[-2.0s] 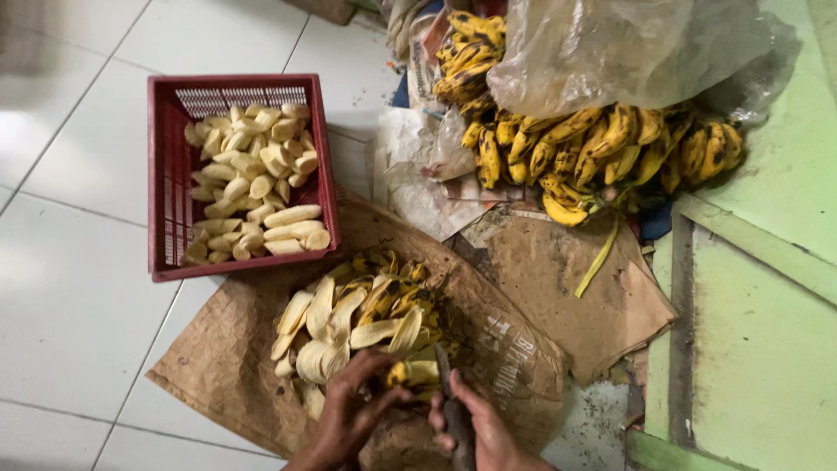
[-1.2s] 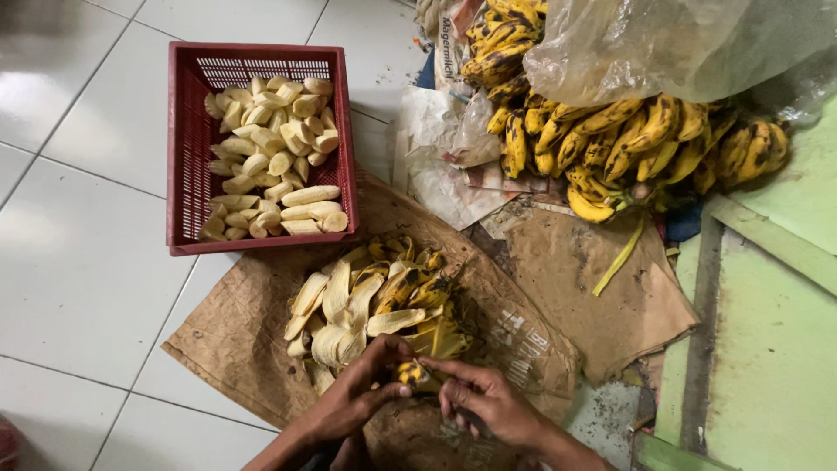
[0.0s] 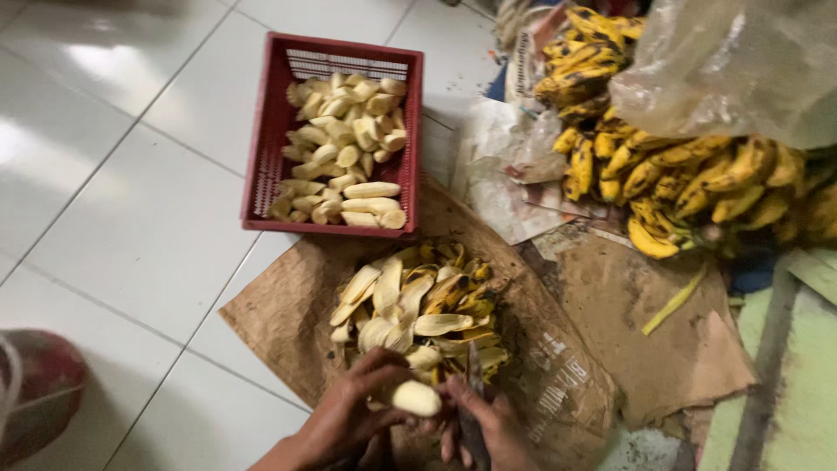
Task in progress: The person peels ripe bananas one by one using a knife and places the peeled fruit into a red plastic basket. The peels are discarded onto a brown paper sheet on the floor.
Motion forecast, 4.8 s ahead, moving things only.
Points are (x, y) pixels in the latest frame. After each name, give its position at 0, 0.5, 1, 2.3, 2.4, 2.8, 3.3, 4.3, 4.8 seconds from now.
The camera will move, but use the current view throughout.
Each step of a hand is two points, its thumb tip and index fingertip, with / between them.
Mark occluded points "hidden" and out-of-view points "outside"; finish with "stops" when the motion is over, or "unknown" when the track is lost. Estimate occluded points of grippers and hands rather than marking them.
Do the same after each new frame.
dark-handled knife: (473, 406) (449, 363) (430, 359) (440, 334) (441, 336) (444, 336) (439, 335) (542, 317) (550, 431)
ripe banana: (415, 398) (389, 305) (398, 302) (413, 270) (417, 270) (380, 206) (418, 261) hidden hidden
left hand: (411, 419)/(415, 381) (385, 304)/(403, 283) (394, 307)/(406, 290) (418, 273)/(430, 250) (415, 271)/(428, 251) (370, 186)/(389, 195) (417, 270)/(426, 246) (327, 240)/(327, 205) (445, 419)/(469, 403)
right hand: (459, 377)/(434, 390) (455, 338)/(439, 320) (422, 335)/(432, 293) (433, 304)/(445, 264) (435, 306)/(446, 267) (441, 309)/(450, 282) (434, 304)/(449, 267) (549, 297)/(527, 307) (555, 393)/(532, 390)

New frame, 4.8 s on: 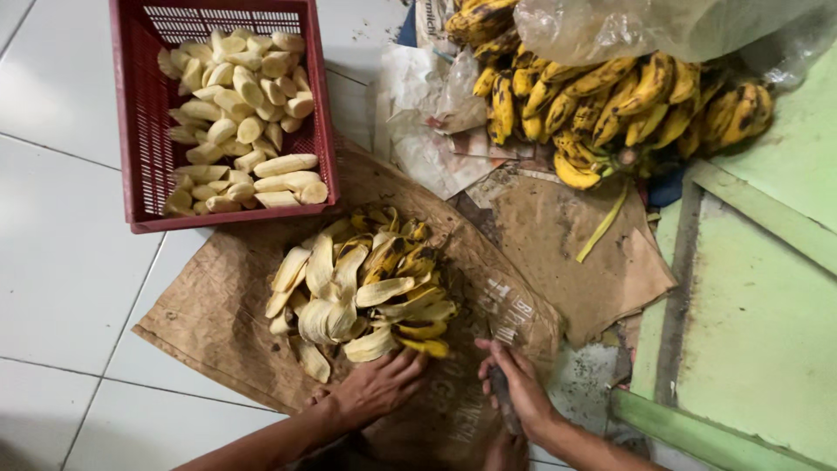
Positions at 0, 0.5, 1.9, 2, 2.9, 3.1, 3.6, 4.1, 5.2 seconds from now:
dark-handled knife: (498, 379) (467, 405) (470, 376) (458, 376) (459, 352) (446, 362) (411, 350) (376, 353) (375, 328)
ripe banana: (424, 345) (438, 353) (416, 354) (413, 356) (361, 380) (370, 374) (330, 318) (334, 292) (293, 206)
left hand: (399, 391)/(421, 371) (428, 373)/(429, 339) (409, 374)/(409, 341) (411, 374)/(414, 341) (363, 397)/(361, 362) (363, 391)/(360, 363) (325, 332)/(340, 308) (325, 298)/(339, 273) (277, 187)/(306, 183)
right hand: (498, 345)/(478, 345) (467, 382)/(460, 348) (455, 376)/(438, 339) (448, 384)/(428, 344) (449, 326)/(440, 298) (427, 357)/(411, 353) (420, 313)/(382, 320) (364, 322)/(369, 284) (363, 294)/(367, 263)

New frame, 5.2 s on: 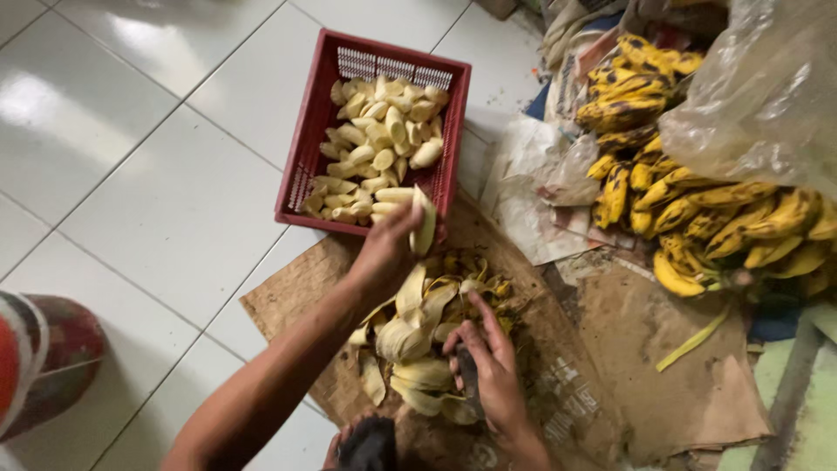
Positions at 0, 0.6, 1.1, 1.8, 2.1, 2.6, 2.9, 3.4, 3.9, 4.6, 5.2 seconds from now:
dark-handled knife: (467, 360) (462, 357) (465, 360) (462, 357) (457, 362) (495, 377) (531, 386) (529, 466) (539, 450) (540, 455) (550, 422)
ripe banana: (422, 222) (447, 286) (416, 205) (452, 283) (447, 305) (394, 187) hidden hidden hidden hidden hidden
ripe banana: hidden hidden hidden hidden hidden hidden hidden hidden (519, 398) (527, 389) (507, 377)
pile of banana peels: (421, 334) (421, 334) (421, 334) (421, 334) (421, 334) (421, 334) (421, 334) (421, 334) (437, 313) (431, 310) (431, 310)
left hand: (422, 204)/(441, 205) (447, 294)/(458, 272) (409, 194)/(429, 193) (448, 294)/(459, 271) (454, 309)/(457, 292) (406, 201)/(406, 178) (408, 203)/(407, 183) (428, 460)/(457, 448) (473, 398)/(510, 382) (503, 404)/(522, 361) (504, 406)/(507, 356)
right hand: (469, 324)/(473, 294) (461, 321)/(479, 280) (465, 323)/(472, 289) (460, 322)/(478, 282) (454, 329)/(457, 295) (493, 343)/(494, 310) (532, 354)/(529, 323) (538, 420)/(517, 423) (557, 418)/(535, 425) (550, 419)/(541, 396) (568, 392)/(533, 417)

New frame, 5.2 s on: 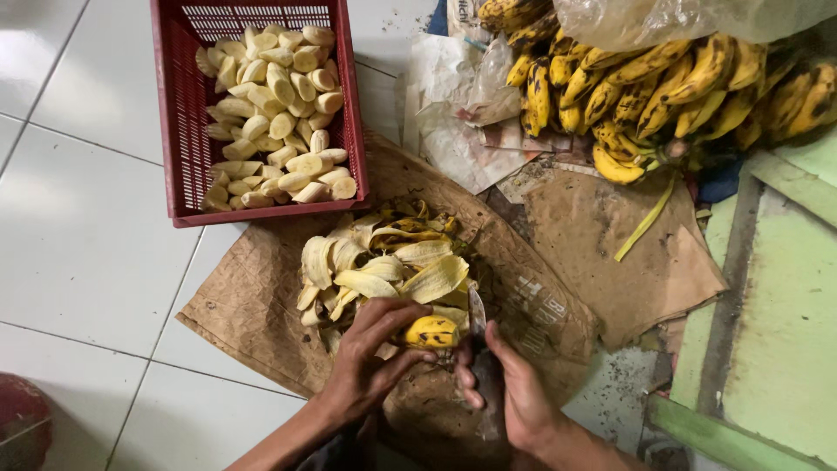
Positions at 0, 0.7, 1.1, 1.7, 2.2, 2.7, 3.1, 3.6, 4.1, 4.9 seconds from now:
dark-handled knife: (484, 360) (465, 364) (478, 366) (460, 369) (425, 369) (386, 351) (377, 362) (382, 348) (388, 362) (388, 352)
ripe banana: (429, 332) (422, 341) (408, 370) (364, 347) (343, 351) (325, 295) (336, 298) (350, 297) (283, 179) (347, 272)
left hand: (432, 361)/(424, 311) (417, 361)/(422, 319) (417, 385)/(413, 334) (354, 356)/(356, 331) (354, 368)/(346, 320) (317, 296)/(338, 263) (333, 308)/(351, 272) (351, 319)/(362, 289) (300, 193)/(294, 168) (347, 288)/(361, 261)
right hand: (495, 326)/(468, 360) (469, 381)/(447, 334) (467, 337)/(445, 313) (440, 344)/(425, 338) (416, 338)/(380, 342) (384, 327)/(372, 288) (363, 331)/(378, 282) (370, 325)/(366, 293) (375, 337)/(377, 296) (374, 316)/(385, 268)

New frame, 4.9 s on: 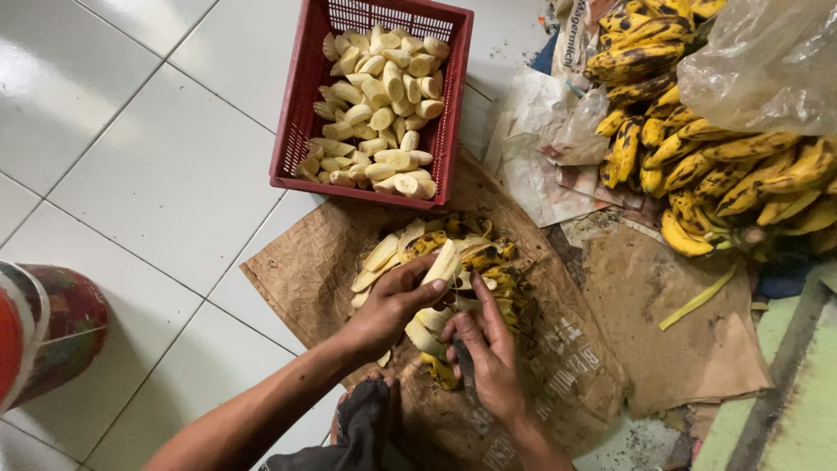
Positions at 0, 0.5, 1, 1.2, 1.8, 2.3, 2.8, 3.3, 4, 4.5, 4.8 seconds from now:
dark-handled knife: (464, 353) (460, 354) (451, 364) (449, 360) (451, 338) (454, 343) (459, 353) (513, 353) (550, 365) (574, 372) (581, 373)
ripe banana: (442, 268) (448, 285) (388, 190) (381, 163) (437, 256) (451, 269) (440, 265) hidden hidden hidden hidden
pile of banana peels: (432, 288) (432, 288) (432, 288) (432, 288) (432, 288) (432, 288) (432, 288) (432, 288) (448, 279) (463, 290) (473, 289)
left hand: (442, 282)/(454, 262) (451, 293)/(454, 280) (401, 208)/(392, 185) (390, 172)/(380, 163) (436, 268)/(441, 242) (447, 282)/(452, 256) (452, 270)/(453, 259) (395, 141)/(398, 104) (455, 313)/(477, 286) (449, 343)/(505, 316) (464, 343)/(507, 332)
right hand: (463, 315)/(474, 274) (458, 321)/(456, 288) (448, 333)/(451, 298) (448, 330)/(447, 296) (456, 304)/(468, 266) (460, 311)/(477, 268) (456, 325)/(471, 295) (514, 323)/(505, 292) (513, 264)/(507, 254) (570, 345)/(556, 331) (573, 349)/(562, 334)

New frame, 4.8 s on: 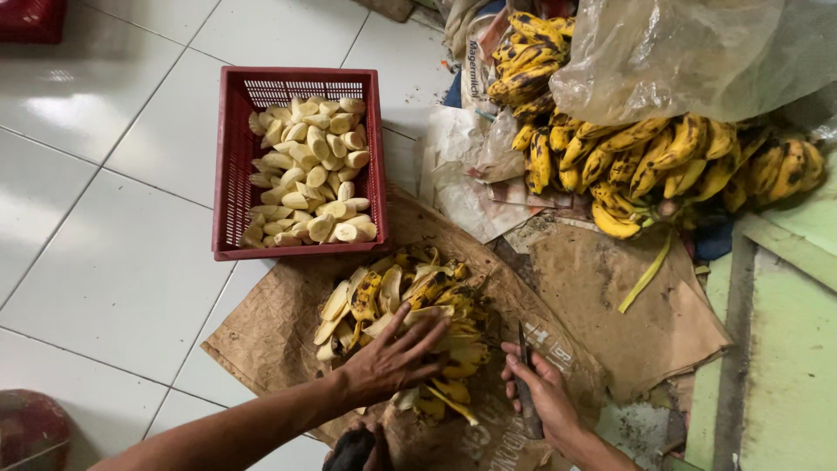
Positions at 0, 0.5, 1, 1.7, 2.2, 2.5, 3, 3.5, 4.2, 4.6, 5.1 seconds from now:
dark-handled knife: (526, 381) (545, 381) (539, 371) (497, 355) (555, 359) (497, 371) (458, 356) (438, 373) (474, 375) (445, 351) (431, 323)
bunch of spotted bananas: hidden (495, 310) (467, 286) (372, 273) (436, 346) (422, 356) stops
ripe banana: hidden hidden hidden hidden (413, 298) (409, 296) (421, 293) (416, 301) (376, 323) (392, 332) (389, 341)
pile of banana peels: (396, 321) (368, 317) (368, 317) (440, 327) (353, 306) stops
left hand: (411, 374)/(447, 355) (459, 314)/(471, 271) (408, 289)/(409, 267) (301, 276)/(317, 269) (385, 348)/(386, 351) (393, 308)/(390, 282) (432, 326)/(434, 288) (425, 341)/(426, 322) (382, 338)/(376, 308) (399, 349)/(399, 318) (404, 359)/(399, 340)
right hand: (513, 358)/(504, 346) (534, 344)/(525, 336) (532, 324)/(525, 333) (498, 373)/(473, 334) (539, 363)/(542, 339) (494, 333)/(480, 316) (454, 338)/(456, 306) (433, 338)/(434, 326) (463, 344)/(457, 310) (424, 357)/(406, 319) (413, 303)/(399, 286)

